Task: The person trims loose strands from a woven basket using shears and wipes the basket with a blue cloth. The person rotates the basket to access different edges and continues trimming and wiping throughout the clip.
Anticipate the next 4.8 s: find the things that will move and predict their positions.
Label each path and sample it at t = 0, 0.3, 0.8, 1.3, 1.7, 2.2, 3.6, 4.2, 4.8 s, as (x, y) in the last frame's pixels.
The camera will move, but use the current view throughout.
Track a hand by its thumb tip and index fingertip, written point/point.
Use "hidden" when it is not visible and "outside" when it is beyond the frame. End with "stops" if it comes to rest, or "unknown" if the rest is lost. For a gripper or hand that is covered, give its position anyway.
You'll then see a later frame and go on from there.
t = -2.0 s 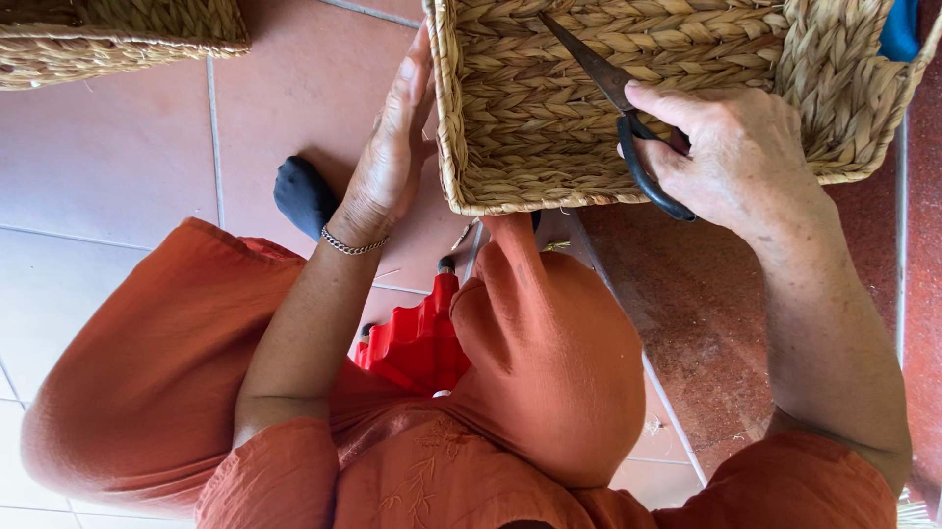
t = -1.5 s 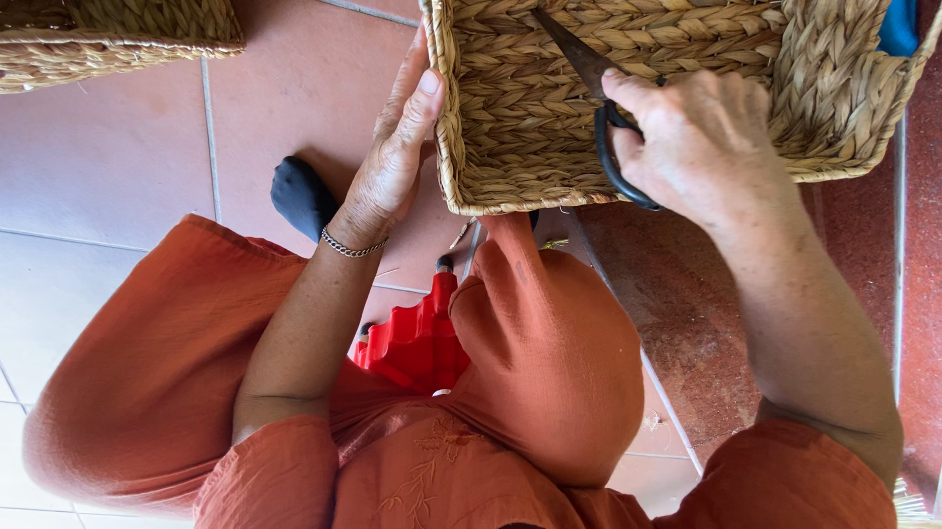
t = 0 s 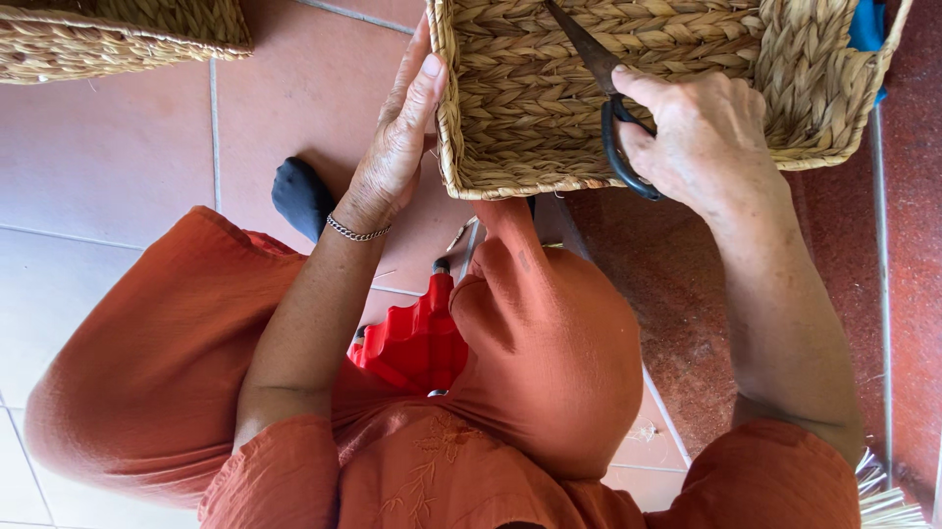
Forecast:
rectangular woven basket: (645, 66) (641, 72) (643, 66) (641, 69) (641, 52) (647, 60) (653, 53) (638, 57) (597, 50)
black-handled metal shears: (618, 85) (607, 89) (613, 92) (600, 92) (593, 85) (546, 26) (522, 17) (813, 160) (714, 223)
left hand: (429, 65)/(423, 18) (427, 70)/(421, 23) (429, 67)/(422, 18) (429, 68)/(423, 21) (424, 64)/(418, 14) (428, 65)/(420, 21) (466, 105)/(432, 1) (474, 129)/(430, 37) (419, 148)/(403, 49)
right hand: (623, 133)/(622, 81) (616, 134)/(611, 85) (622, 140)/(618, 87) (612, 132)/(607, 86) (603, 129)/(601, 87) (560, 69)/(556, 14) (534, 54)/outside (757, 184)/(834, 149) (687, 239)/(732, 227)

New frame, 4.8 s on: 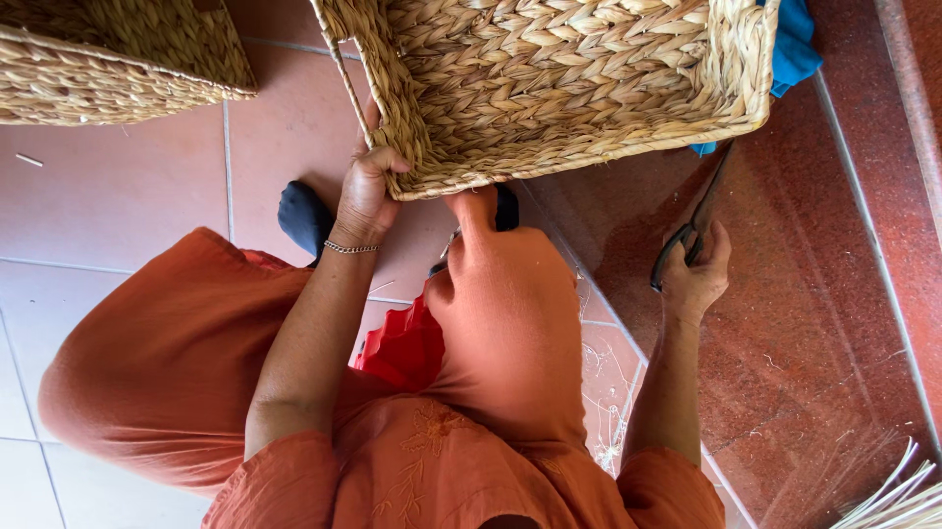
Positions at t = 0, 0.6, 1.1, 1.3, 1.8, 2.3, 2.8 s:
rectangular woven basket: (552, 66) (584, 54) (578, 60) (570, 75) (561, 77) (574, 61) (588, 51)
black-handled metal shears: (698, 217) (688, 238) stops
left hand: (403, 165)/(385, 84) (389, 164)/(347, 42) (391, 140)/(341, 49) (379, 128)/(338, 59) (370, 140)/(324, 63) (371, 143)/(333, 44) (394, 140)/(356, 51)
right hand: (675, 237)/(717, 220) (834, 200)/(796, 132) (731, 176)/(815, 124) (725, 168)/(799, 121) (742, 146)/(801, 112) (741, 163)/(816, 103) (803, 176)/(834, 174)

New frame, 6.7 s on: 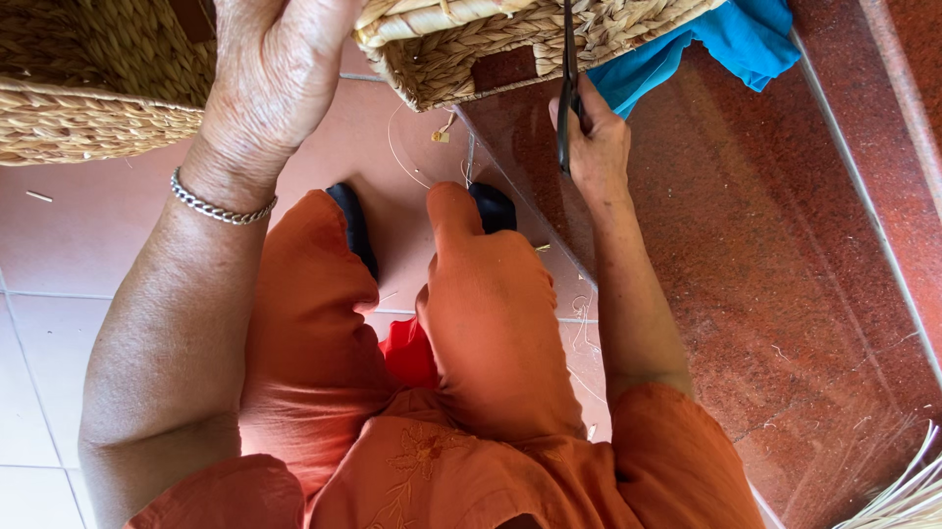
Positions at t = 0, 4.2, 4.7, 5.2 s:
rectangular woven basket: (530, 29) hidden outside outside
black-handled metal shears: (570, 81) (580, 16) (620, 120) (653, 161)
right hand: (558, 104)/(582, 76) outside/(567, 11) (610, 179)/(612, 120) (678, 258)/(664, 129)

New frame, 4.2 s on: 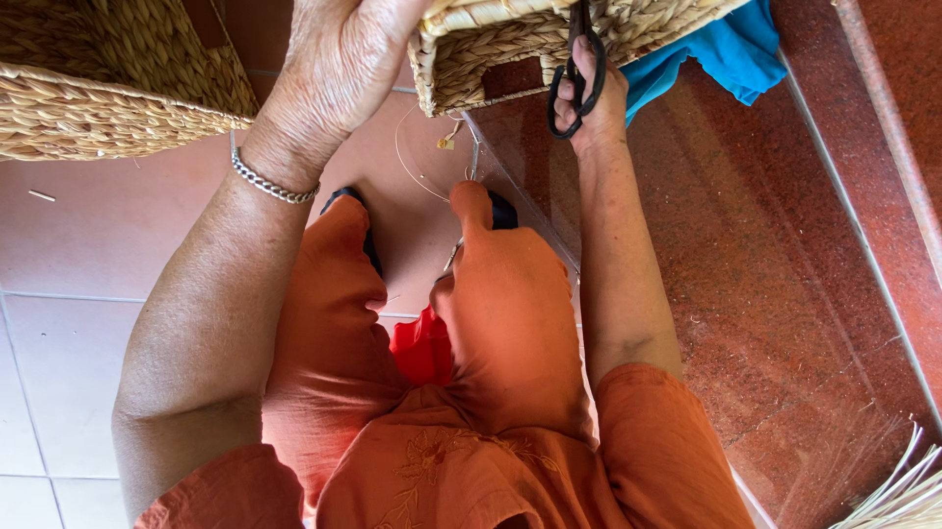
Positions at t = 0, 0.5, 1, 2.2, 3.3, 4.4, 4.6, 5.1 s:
black-handled metal shears: (580, 37) (619, 135) (654, 174) outside outside outside outside outside
right hand: (576, 14)/(569, 31) (611, 186)/(611, 132) (679, 257)/(663, 140) (838, 84)/outside (858, 40)/outside (765, 124)/outside (713, 95)/outside (697, 73)/outside

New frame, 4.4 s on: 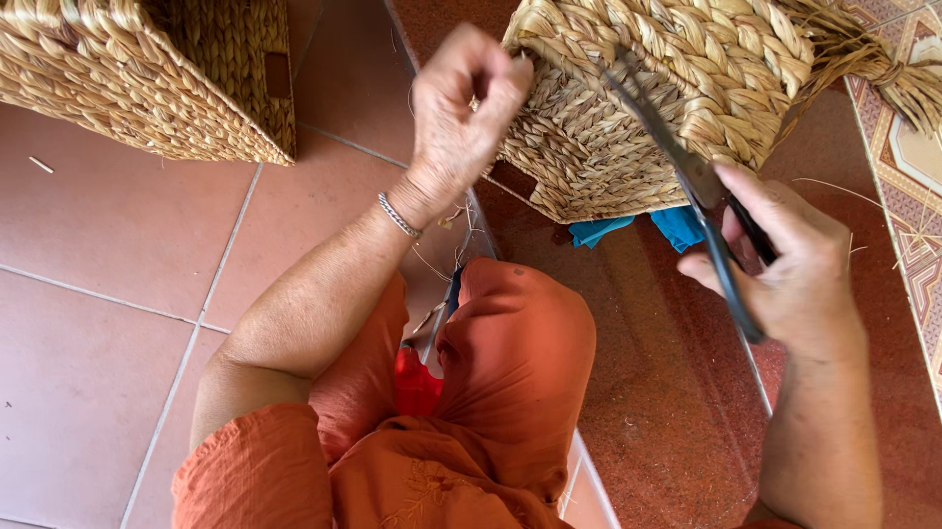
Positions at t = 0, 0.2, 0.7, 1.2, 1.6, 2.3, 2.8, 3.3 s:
rectangular woven basket: (640, 91) (646, 94) (652, 95) (651, 92) (661, 100) (651, 109) stops
black-handled metal shears: (695, 176) (678, 164) (665, 144) (652, 145) (788, 175) (682, 198) (689, 197) (671, 180)
left hand: (519, 73)/(508, 86) (523, 24)/(520, 7) (526, 36)/(546, 11) (523, 35)/(543, 18) (558, 81)/(577, 52) (550, 42)/(541, 5) (574, 40)/(540, 6) (588, 47)/(550, 9)
right hand: (675, 259)/(718, 164) (647, 238)/(713, 153) (639, 223)/(701, 122) (636, 209)/(690, 128) (743, 227)/(797, 177) (669, 279)/(707, 196) (681, 274)/(711, 183) (694, 270)/(711, 183)

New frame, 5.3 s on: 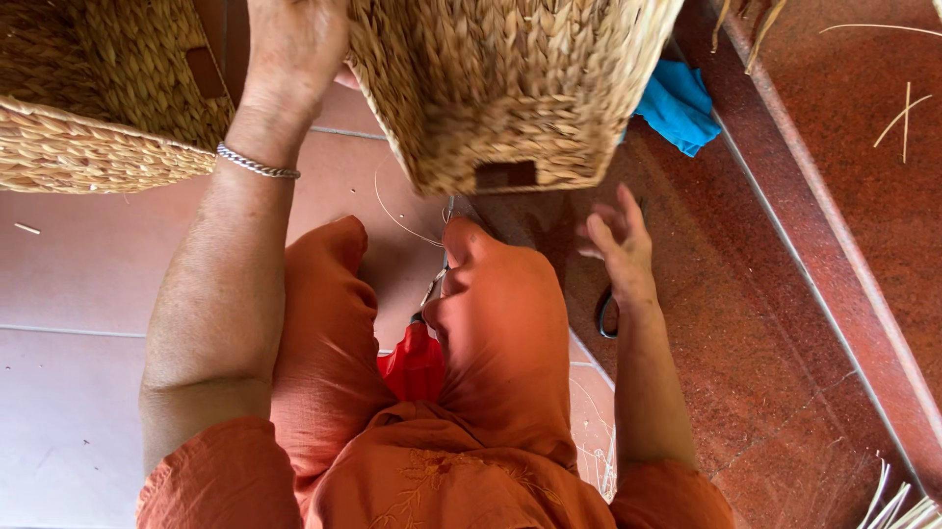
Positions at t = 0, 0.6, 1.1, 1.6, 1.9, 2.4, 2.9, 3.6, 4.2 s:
rectangular woven basket: hidden (492, 80) (471, 118) (476, 132) (466, 130) (457, 105) (450, 109) (500, 112) (524, 84)
blue cloth: (677, 106) (677, 106) (677, 106) (677, 106) (677, 106) (677, 106) (665, 128) (790, 65) (437, 190)
right hand: (596, 218)/(620, 189) (636, 109)/(704, 68) (605, 113)/(651, 77) (612, 138)/(657, 112) (608, 151)/(654, 127) (628, 100)/(685, 66) (582, 150)/(636, 62) (797, 65)/outside (444, 218)/(390, 210)

